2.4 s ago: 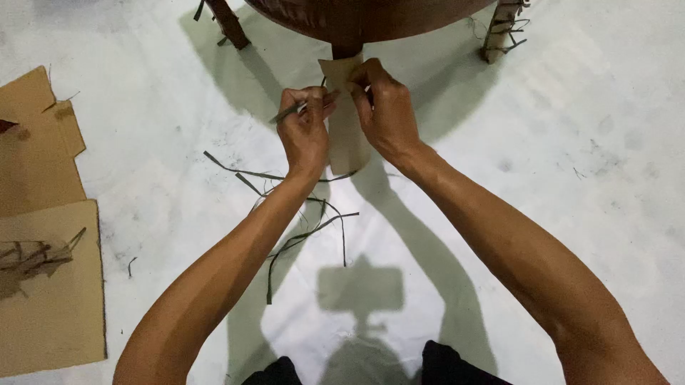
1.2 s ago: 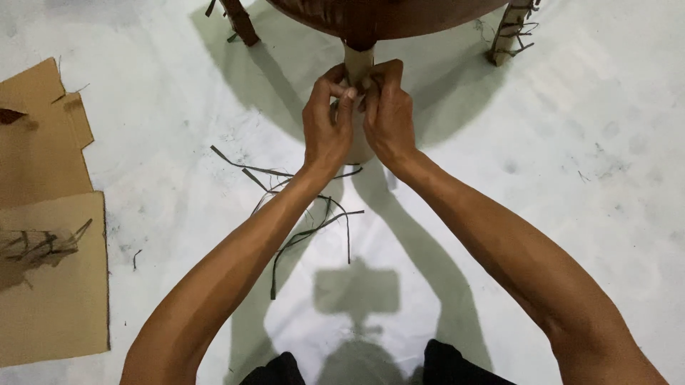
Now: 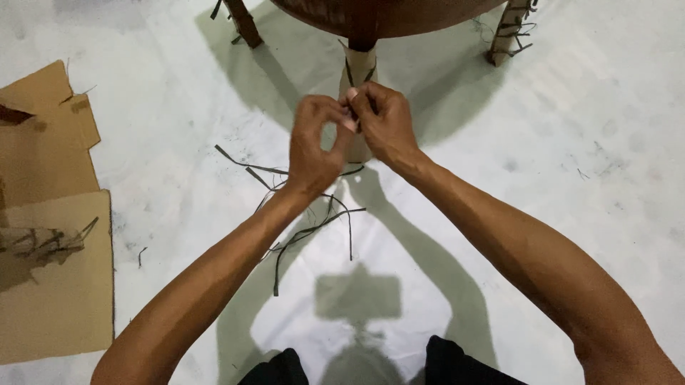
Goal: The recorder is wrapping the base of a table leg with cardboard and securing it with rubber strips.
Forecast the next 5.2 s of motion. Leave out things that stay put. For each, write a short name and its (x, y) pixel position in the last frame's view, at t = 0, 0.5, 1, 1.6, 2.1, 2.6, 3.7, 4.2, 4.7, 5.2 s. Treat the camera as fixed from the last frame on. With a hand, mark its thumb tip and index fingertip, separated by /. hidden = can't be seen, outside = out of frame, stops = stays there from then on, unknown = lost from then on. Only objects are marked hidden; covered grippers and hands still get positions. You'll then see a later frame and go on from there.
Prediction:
dark rubber strip: (356, 83) (358, 84) (354, 85) (365, 68) (357, 74) (350, 51) (356, 61) (351, 53) (358, 68) (360, 82)
left hand: (350, 119)/(346, 129) (354, 90)/(354, 87) (348, 93)/(340, 81) (334, 42)/(345, 47) (336, 37)/(345, 46) (328, 34)/(335, 41) (301, 30)/(304, 26) (302, 57)/(308, 61) (290, 59)/(291, 60) (281, 59)/(280, 56)
right hand: (347, 91)/(345, 111) (352, 95)/(345, 112) (359, 118)/(354, 135) (417, 66)/(408, 80) (392, 37)/(390, 35) (361, 91)/(362, 71) (410, 33)/(420, 31) (384, 63)/(381, 69) (412, 43)/(409, 45) (406, 46)/(398, 39)

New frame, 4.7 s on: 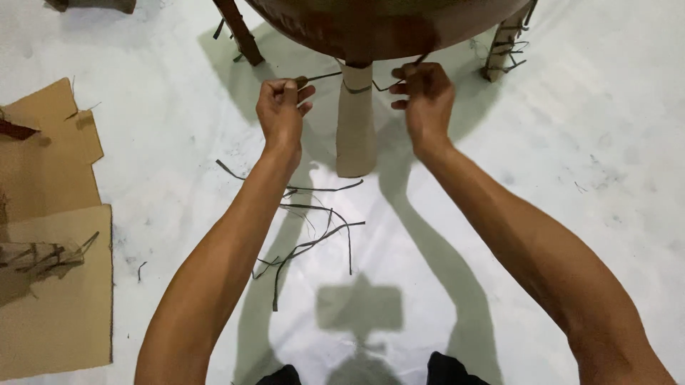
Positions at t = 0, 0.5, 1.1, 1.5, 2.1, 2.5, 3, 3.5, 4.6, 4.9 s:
cardboard wrap sleeve: (355, 121) (355, 121) (355, 121) (348, 135) (338, 131) stops
dark rubber strip: (356, 91) (359, 103) (348, 107) (339, 109) (335, 110) (345, 104) (349, 104) (348, 105) (345, 95) (345, 96)
left hand: (292, 83)/(292, 84) (283, 82)/(282, 80) (343, 123)/(347, 128) (323, 124)/(323, 123) (323, 138)/(326, 131) (334, 126)/(340, 119) (338, 122)/(343, 105) (344, 107)/(351, 115) (310, 92)/(312, 91) (309, 87)/(309, 89)
right hand: (408, 68)/(405, 70) (403, 69)/(395, 63) (360, 104)/(354, 101) (348, 110)/(338, 110) (343, 110)/(346, 119) (347, 107)/(347, 118) (354, 122)/(348, 113) (352, 111)/(357, 114) (364, 110)/(363, 98) (363, 105)/(362, 106)

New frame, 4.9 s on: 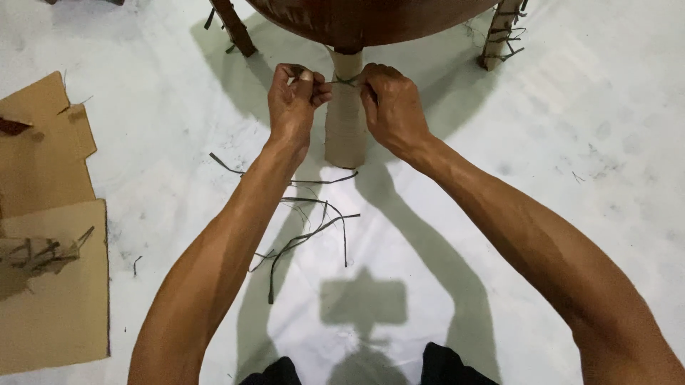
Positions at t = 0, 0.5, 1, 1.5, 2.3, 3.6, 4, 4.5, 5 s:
dark rubber strip: (295, 181) (295, 181) (295, 181) (295, 181) (295, 181) (295, 181) (295, 181) (289, 192) (311, 188)
left hand: (309, 72)/(309, 74) (328, 87)/(332, 81) (340, 86)/(340, 88) (342, 84)/(343, 89) (341, 89)/(345, 87) (330, 80)/(329, 69) (290, 161)/(290, 155) (291, 210)/(296, 201) (304, 198)/(307, 194)
right hand: (365, 90)/(363, 91) (366, 94)/(361, 86) (351, 98)/(348, 105) (349, 104)/(343, 105) (360, 88)/(354, 92) (371, 79)/(364, 81) (374, 116)/(372, 125) (363, 198)/(362, 198) (340, 183)/(338, 161)

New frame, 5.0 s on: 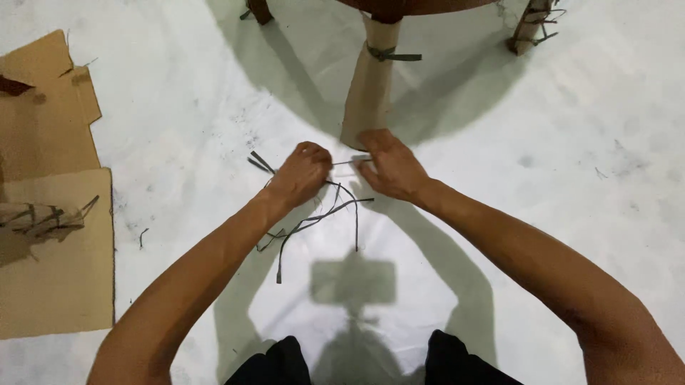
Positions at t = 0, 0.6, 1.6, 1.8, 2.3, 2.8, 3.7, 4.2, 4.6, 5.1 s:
dark rubber strip: (340, 163) (438, 110) (386, 76) (394, 83) (392, 75) (358, 64) (396, 73) (396, 77) (378, 76) (385, 84)
left hand: (319, 174)/(322, 170) (380, 118)/(354, 80) (364, 98)/(358, 80) (367, 102)/(356, 69) (353, 75)/(363, 49) (351, 64)/(351, 61) (356, 73)/(353, 82) (357, 94)/(355, 96) (366, 115)/(367, 116) (363, 68)/(361, 76)
right hand: (360, 161)/(359, 138) (473, 109)/(460, 114) (374, 94)/(378, 81) (371, 84)/(374, 80) (364, 88)/(367, 67) (368, 85)/(384, 62) (395, 90)/(395, 97) (386, 90)/(383, 86) (384, 78)/(382, 74) (378, 97)/(371, 92)

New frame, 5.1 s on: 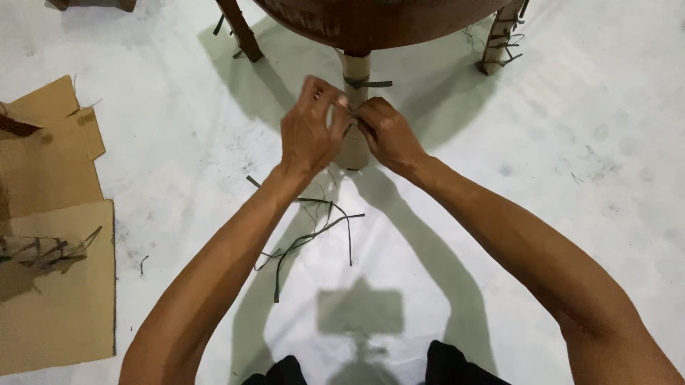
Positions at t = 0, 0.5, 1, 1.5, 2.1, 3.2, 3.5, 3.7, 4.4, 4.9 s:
left hand: (341, 98)/(340, 104) (351, 114)/(345, 116) (331, 101)/(336, 104) (316, 88)/(324, 90) (316, 92)/(321, 93) (344, 104)/(351, 113) (345, 107)/(351, 113) (348, 108)/(348, 112) (346, 109)/(342, 102) (340, 99)/(339, 98)
right hand: (359, 122)/(352, 118) (362, 115)/(361, 116) (367, 104)/(363, 108) (385, 100)/(382, 107) (369, 113)/(369, 104) (357, 118)/(350, 121) (351, 121)/(344, 124) (355, 116)/(347, 123) (360, 103)/(356, 119) (369, 100)/(356, 110)

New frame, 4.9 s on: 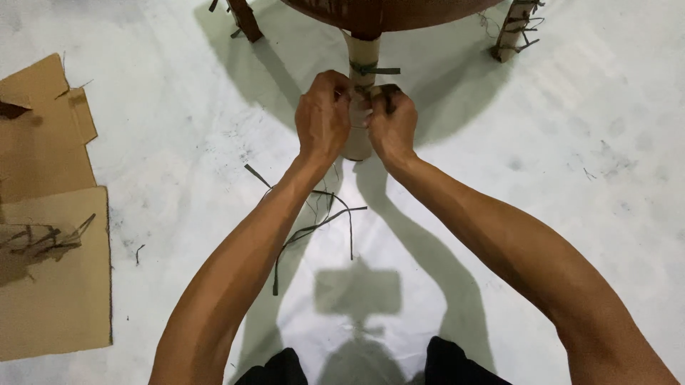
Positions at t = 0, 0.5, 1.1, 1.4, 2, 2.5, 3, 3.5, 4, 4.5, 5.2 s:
dark rubber strip: (326, 194) (326, 194) (320, 195) (321, 182) (348, 162) (428, 113) (375, 101) (373, 103) (340, 105) (364, 108) (347, 114)
left hand: (347, 88)/(346, 88) (334, 92)/(339, 87) (297, 199)/(297, 194) (296, 194)/(297, 193) (321, 161)/(330, 158) (357, 126)/(342, 101) (363, 117)/(352, 102) (346, 90)/(338, 78) (337, 116)/(334, 119) (339, 119)/(340, 122) (343, 135)/(340, 141)
right hand: (378, 90)/(364, 100) (382, 90)/(372, 96) (391, 177)/(394, 181) (376, 179)/(379, 183) (367, 161)/(359, 174) (432, 117)/(423, 118) (363, 108)/(364, 100) (342, 99)/(355, 97) (376, 116)/(381, 117) (362, 128)/(364, 128) (351, 119)/(358, 122)

